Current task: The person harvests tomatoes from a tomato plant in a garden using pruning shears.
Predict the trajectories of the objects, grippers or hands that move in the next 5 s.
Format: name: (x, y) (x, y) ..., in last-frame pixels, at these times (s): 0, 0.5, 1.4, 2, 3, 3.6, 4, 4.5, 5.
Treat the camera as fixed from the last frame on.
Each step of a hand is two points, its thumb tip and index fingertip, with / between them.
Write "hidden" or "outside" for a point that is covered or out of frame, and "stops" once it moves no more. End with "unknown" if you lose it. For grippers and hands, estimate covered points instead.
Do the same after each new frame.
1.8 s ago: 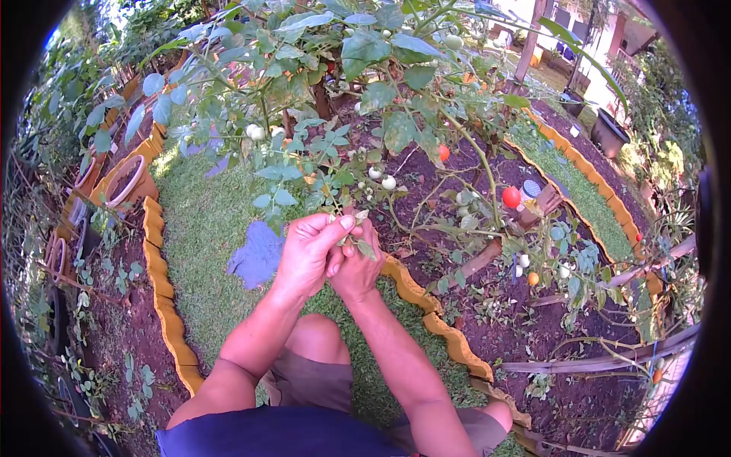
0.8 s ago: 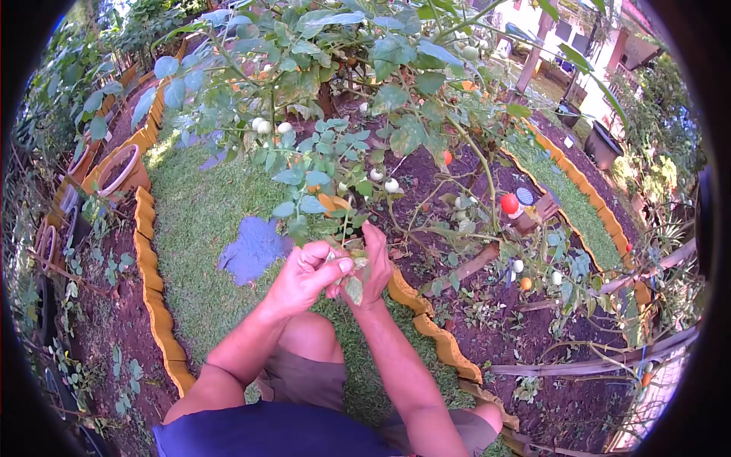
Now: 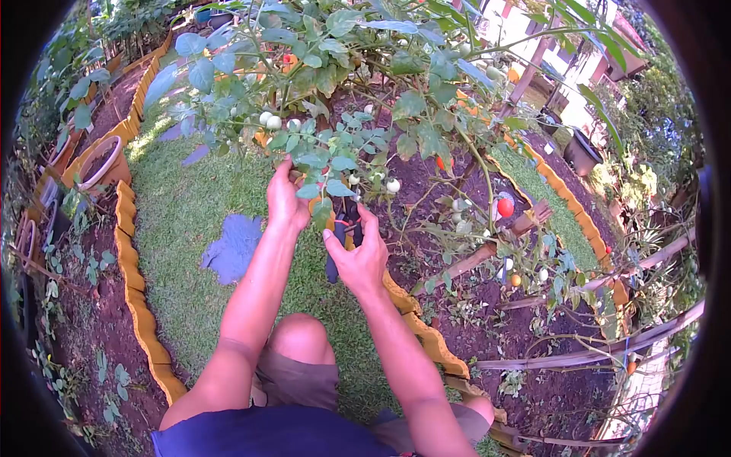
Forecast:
black-handled pruning shears: (344, 228) (344, 225) (346, 287) (354, 354) (417, 199) (404, 184) (408, 193) (417, 210) (415, 204)
left hand: (286, 159)/(300, 155) (296, 164)/(300, 162) (296, 225)/(294, 230) (486, 324)/(488, 299) (386, 160)/(389, 149) (388, 153)/(388, 136) (381, 154)/(381, 133) (396, 160)/(402, 133) (380, 160)/(392, 140)
right hand: (328, 234)/(361, 207) (329, 230)/(362, 201) (336, 298)/(355, 277) (342, 333)/(352, 316) (402, 187)/(424, 179) (390, 169)/(411, 157) (397, 177)/(417, 169) (405, 206)/(432, 197) (402, 198)/(426, 192)

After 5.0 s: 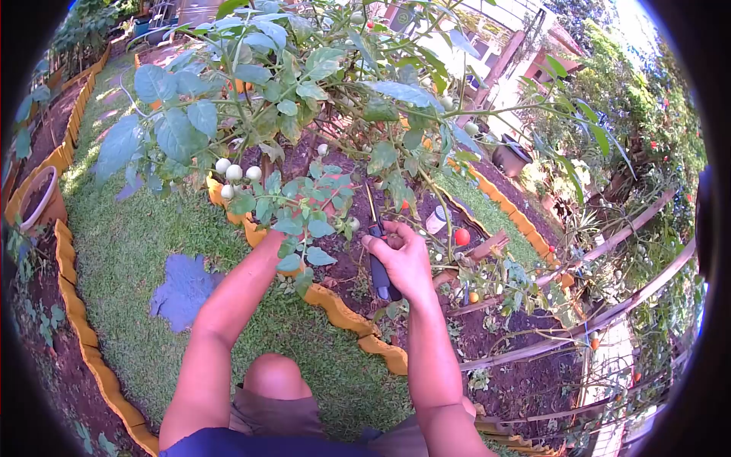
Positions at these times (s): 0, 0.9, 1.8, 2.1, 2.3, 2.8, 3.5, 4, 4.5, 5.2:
black-handled pruning shears: (377, 242) (370, 228) (390, 326) (395, 336) (391, 346) (408, 358) (403, 368) (405, 369) (385, 231) (346, 150)
left hand: (336, 200)/(349, 180) (321, 197)/(322, 180) (344, 252)/(338, 233) (305, 289)/(299, 275) (320, 339)/(316, 322) (357, 360)/(360, 344) (350, 374)/(349, 352) (336, 350)/(327, 333) (282, 180)/(292, 145) (277, 168)/(286, 120)
right hand: (367, 240)/(383, 227) (362, 221)/(366, 213) (390, 338)/(384, 316) (396, 349)/(387, 325) (392, 362)/(382, 333) (409, 377)/(396, 340) (410, 385)/(388, 346) (408, 382)/(390, 343) (392, 222)/(371, 214) (343, 118)/(335, 134)

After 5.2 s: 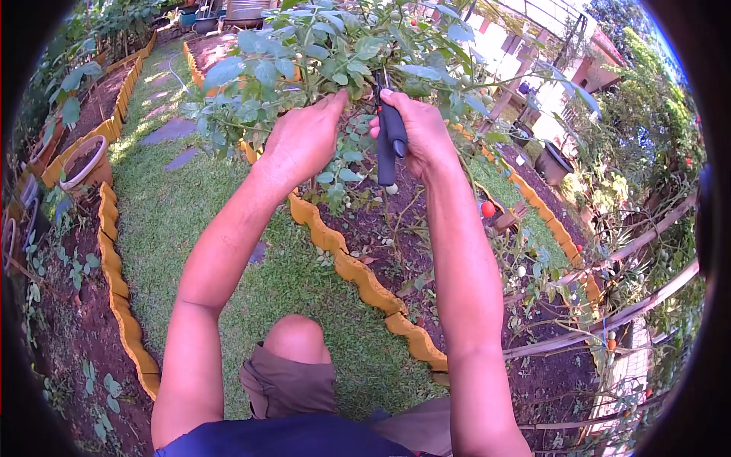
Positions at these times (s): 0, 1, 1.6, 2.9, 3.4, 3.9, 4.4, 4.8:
black-handled pruning shears: (386, 117) (397, 365) (397, 377) (391, 363) stops
left hand: (329, 128)/(339, 92) (469, 349)/(468, 338) (466, 366)/(488, 348) (352, 146)/(351, 140) (383, 129)/(374, 125) (374, 123)/(370, 117) (380, 118)/(376, 116) (380, 117)/(375, 115)
right hand: (384, 91)/(378, 105) (391, 375)/(390, 356) (397, 392)/(401, 377) (392, 374)/(398, 365) (393, 372)/(399, 363) stops

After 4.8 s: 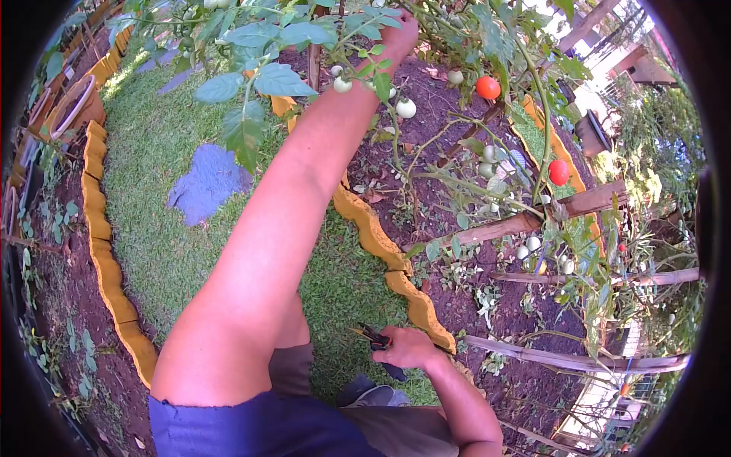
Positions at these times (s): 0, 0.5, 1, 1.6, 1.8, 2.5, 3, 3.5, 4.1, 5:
black-handled pruning shears: (379, 343) (378, 343) (381, 341) (379, 340) (379, 338) (338, 152) (401, 65) (398, 68) (379, 99) (345, 103)
left hand: (406, 20)/(400, 18) (399, 36)/(389, 33) (406, 39)/(410, 41) (406, 43)/(412, 43) (407, 45)/(414, 45) (404, 39)/(401, 36) (401, 45)/(402, 42) (400, 42)/(400, 41) (381, 52)/(383, 49) (333, 67)/(325, 50)
right hand: (375, 357)/(386, 337) (373, 358)/(383, 342) (376, 354)/(387, 343) (374, 353)/(384, 341) (374, 353)/(383, 340) (352, 120)/(367, 123) (387, 57)/(386, 67) (391, 53)/(396, 66) (363, 94)/(372, 106) (342, 95)/(341, 109)

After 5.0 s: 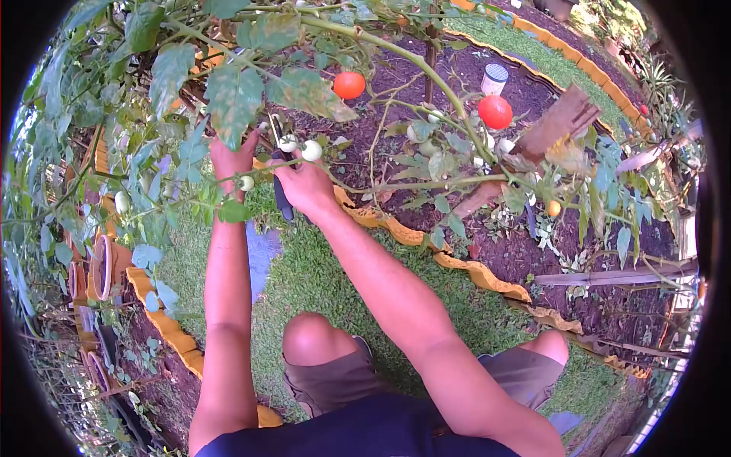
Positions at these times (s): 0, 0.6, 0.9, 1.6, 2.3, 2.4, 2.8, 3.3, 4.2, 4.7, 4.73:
black-handled pruning shears: (281, 162) (294, 194) (288, 201) (279, 190) (287, 185) (286, 184) (277, 171) (257, 154) (271, 136) stops
left hand: (258, 132)/(242, 122) (268, 112)/(256, 112) (254, 120)/(248, 113) (251, 119)/(249, 107) (248, 110)/(245, 99) (245, 108)/(241, 97) (217, 176)/(213, 163) (206, 185)/(203, 170) (233, 121)/(230, 107) (249, 105)/(246, 90) (249, 106)/(246, 91)
right hand: (269, 163)/(285, 165) (278, 152)/(284, 142) (267, 150)/(273, 142) (254, 138)/(258, 135) (279, 137)/(288, 135) (281, 133)/(291, 133) (271, 138)/(281, 135) (250, 128)/(270, 133) (257, 135)/(281, 133) (271, 133)/(279, 128) (266, 132)/(276, 124)

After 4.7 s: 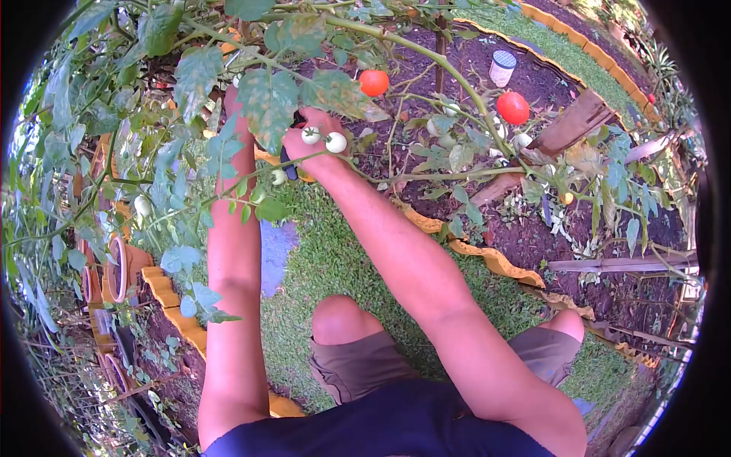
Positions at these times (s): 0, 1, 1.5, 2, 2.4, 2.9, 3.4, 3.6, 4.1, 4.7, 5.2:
black-handled pruning shears: (292, 128) (279, 153) (273, 166) (390, 298) (407, 309) (406, 305) (465, 281) (534, 241) (545, 209) (545, 192) (541, 196)
left hand: (262, 103)/(258, 87) (263, 105)/(263, 85) (251, 114)/(250, 93) (358, 220)/(361, 215) (402, 192)/(410, 169) (391, 174)/(386, 158) (399, 248)/(398, 226) (489, 367)/(492, 349) (573, 111)/(569, 107) (536, 149)/(527, 141) (532, 153)/(521, 142)
right hand: (283, 128)/(292, 120) (260, 131)/(267, 104) (273, 199)/(290, 182) (384, 307)/(392, 299) (401, 319)/(406, 306) (402, 318)/(406, 306) (462, 293)/(461, 284) (533, 249)/(527, 238) (550, 224)/(544, 195) (546, 208)/(538, 170) (540, 212)/(532, 178)

